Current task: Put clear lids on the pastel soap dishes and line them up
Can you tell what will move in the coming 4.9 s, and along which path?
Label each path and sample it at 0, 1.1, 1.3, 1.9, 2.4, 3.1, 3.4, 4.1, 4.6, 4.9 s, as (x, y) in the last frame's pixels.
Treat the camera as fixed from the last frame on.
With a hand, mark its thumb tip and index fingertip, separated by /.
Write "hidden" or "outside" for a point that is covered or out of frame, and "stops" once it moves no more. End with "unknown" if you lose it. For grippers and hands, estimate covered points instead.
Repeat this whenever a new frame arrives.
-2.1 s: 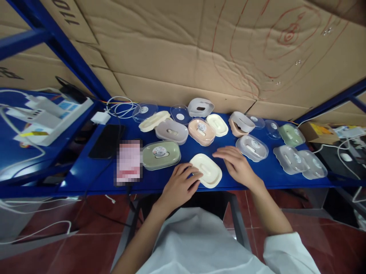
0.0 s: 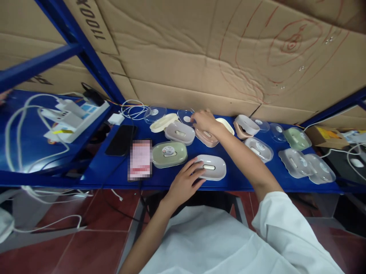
grey slotted soap dish: (210, 167) (208, 166) (207, 165) (206, 165) (210, 143) (214, 136) stops
clear lid with sticker: (186, 117) (208, 163) (208, 163) (207, 162) (212, 140) (213, 133) stops
grey slotted soap dish: (180, 133) (180, 133) (180, 133) (180, 133) (180, 133) (199, 142) (206, 166) (202, 169) (209, 167) (215, 171)
cream drip tray: hidden hidden hidden hidden hidden (175, 132) (175, 132) (208, 141) (219, 181) hidden
left hand: (203, 179)/(207, 172) (202, 179)/(203, 164) (202, 178)/(202, 165) (201, 177)/(202, 164) (199, 175)/(202, 164) (194, 175)/(201, 167) (205, 181)/(212, 174) (197, 184)/(201, 177) (209, 180)/(212, 173) (208, 182)/(213, 175)
right hand: (196, 125)/(192, 124) (211, 183)/(208, 166) (211, 181)/(206, 166) (212, 180)/(207, 165) (213, 155)/(212, 141) (213, 159)/(205, 155) (216, 160)/(205, 157) (223, 158)/(216, 155) (224, 183)/(221, 169) (219, 189)/(217, 178)

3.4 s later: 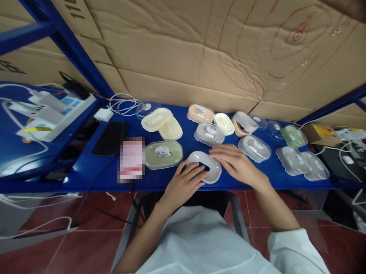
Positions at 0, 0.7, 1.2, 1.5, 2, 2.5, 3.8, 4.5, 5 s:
grey slotted soap dish: (204, 167) (199, 170) (208, 167) (213, 171) (209, 170) (206, 169) stops
cream drip tray: (171, 129) (207, 141) (218, 182) hidden hidden hidden hidden hidden hidden
cream drip tray: (157, 119) (157, 119) (157, 119) (157, 119) (157, 119) (157, 119) (172, 125) (235, 156) (235, 155)
left hand: (203, 182)/(210, 174) (195, 186)/(199, 179) (207, 180)/(210, 174) (206, 183)/(211, 175) (202, 182)/(208, 175) (197, 180)/(207, 172) (198, 180)/(206, 174) (200, 180)/(203, 177) (200, 180)/(202, 177)
right hand: (214, 160)/(203, 157) (222, 158)/(215, 155) (222, 183)/(219, 169) (217, 189)/(215, 178) (217, 187)/(212, 177) (214, 184)/(210, 173) (180, 131)/(176, 127) (234, 165)/(229, 159) (169, 122)/(157, 113)

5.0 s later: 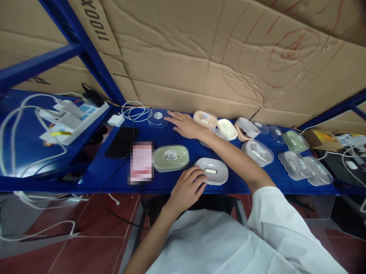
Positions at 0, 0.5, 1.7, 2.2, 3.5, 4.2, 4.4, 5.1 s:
grey slotted soap dish: (211, 171) (211, 172) (207, 171) (207, 172) (209, 174) (189, 144) stops
cream drip tray: (239, 159) (240, 158) (240, 158) (240, 158) (240, 158) (239, 159) (218, 168) (212, 180)
clear lid with sticker: (158, 118) (175, 119) (207, 167) (208, 168) (212, 172) (191, 142) stops
grey slotted soap dish: (248, 127) (248, 127) (248, 127) (248, 127) (248, 127) (248, 127) (248, 127) (210, 170)
left hand: (206, 183)/(208, 180) (205, 183)/(207, 180) (203, 182)/(204, 164) (203, 183)/(204, 165) (198, 183)/(197, 171) (202, 178)/(203, 167) (208, 181)/(214, 171) (201, 183)/(202, 165)
right hand: (175, 128)/(165, 119) (169, 130)/(168, 121) (213, 184)/(203, 171) (211, 186)/(203, 174) (215, 188)/(212, 173) (229, 168)/(231, 156) (230, 164)/(225, 151) (224, 184)/(217, 176)

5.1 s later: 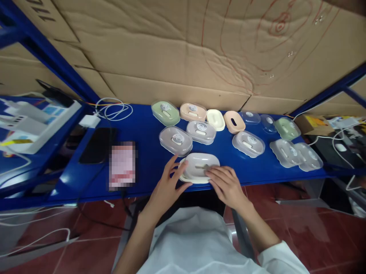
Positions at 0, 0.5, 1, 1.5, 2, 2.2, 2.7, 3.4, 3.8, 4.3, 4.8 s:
grey slotted soap dish: (200, 167) (197, 167) (197, 171) (197, 170) (194, 170) (195, 170) (198, 123) (179, 103) stops
clear lid with sticker: (250, 117) (250, 117) (250, 120) (249, 139) (195, 166) (195, 166) (199, 119) (178, 98) stops
peach slotted soap dish: (234, 122) (234, 122) (234, 122) (234, 122) (234, 122) (234, 122) (234, 122) (230, 122) (220, 129) (192, 163) (192, 160)
cream drip tray: (216, 119) (216, 119) (216, 119) (216, 119) (216, 119) (216, 119) (216, 119) (216, 119) (216, 119) (215, 117) (216, 163)
left hand: (190, 181)/(188, 163) (189, 180)/(191, 169) (188, 183)/(192, 172) (188, 182)/(187, 165) (189, 182)/(184, 159) (188, 181)/(185, 160) (186, 180)/(184, 160) (185, 175)/(188, 167) (189, 179)/(190, 166) (190, 178)/(196, 173) (186, 177)/(193, 169)
right hand: (213, 180)/(206, 172) (245, 139)/(235, 133) (246, 126)/(250, 118) (246, 132)/(248, 121) (196, 184)/(190, 168) (195, 184)/(189, 169) (199, 135)/(196, 120) (228, 131)/(232, 124) (228, 146)/(226, 140) (219, 131)/(214, 128) (228, 179)/(216, 172)

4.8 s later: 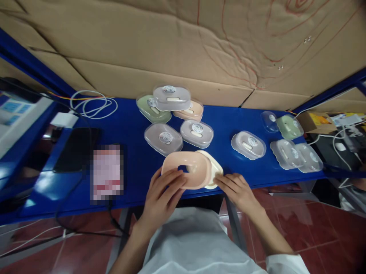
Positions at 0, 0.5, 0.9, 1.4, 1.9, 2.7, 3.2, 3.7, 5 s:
grey slotted soap dish: (172, 98) (172, 98) (172, 98) (172, 98) (172, 98) (172, 98) (172, 98) (172, 98) (205, 111)
clear lid with sticker: (170, 92) (170, 92) (170, 92) (170, 92) (170, 92) (170, 92) (170, 92) (170, 92) (208, 105)
peach slotted soap dish: (186, 170) (198, 171) stops
clear lid with sticker: (271, 121) (271, 121) (270, 119) (261, 114) (197, 168) stops
grey soap dish with clear lid: (310, 157) (310, 157) (310, 157) (310, 157) (310, 157) (308, 154) (243, 113) stops
green soap dish with clear lid: (290, 126) (290, 126) (290, 126) (290, 126) (290, 126) (290, 126) (291, 127) hidden (263, 122)
left hand: (179, 186)/(187, 180) (193, 185)/(200, 181) (191, 185)/(196, 179) (189, 185)/(195, 172) (191, 184)/(187, 160) (189, 184)/(190, 163) (190, 184)/(191, 163) (164, 168)/(171, 152) (179, 103)/(187, 94)
right hand: (225, 185)/(213, 179) (208, 191)/(199, 180) (267, 126)/(271, 118) (254, 125)/(261, 116) (205, 184)/(194, 176) (308, 155)/(317, 148) (282, 126)/(286, 118) unknown

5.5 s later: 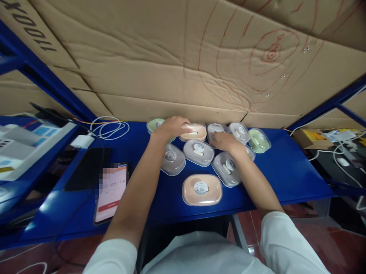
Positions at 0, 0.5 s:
left hand: (190, 132)/(190, 125) (188, 137)/(195, 135)
right hand: (209, 143)/(212, 140) (218, 129)/(215, 127)

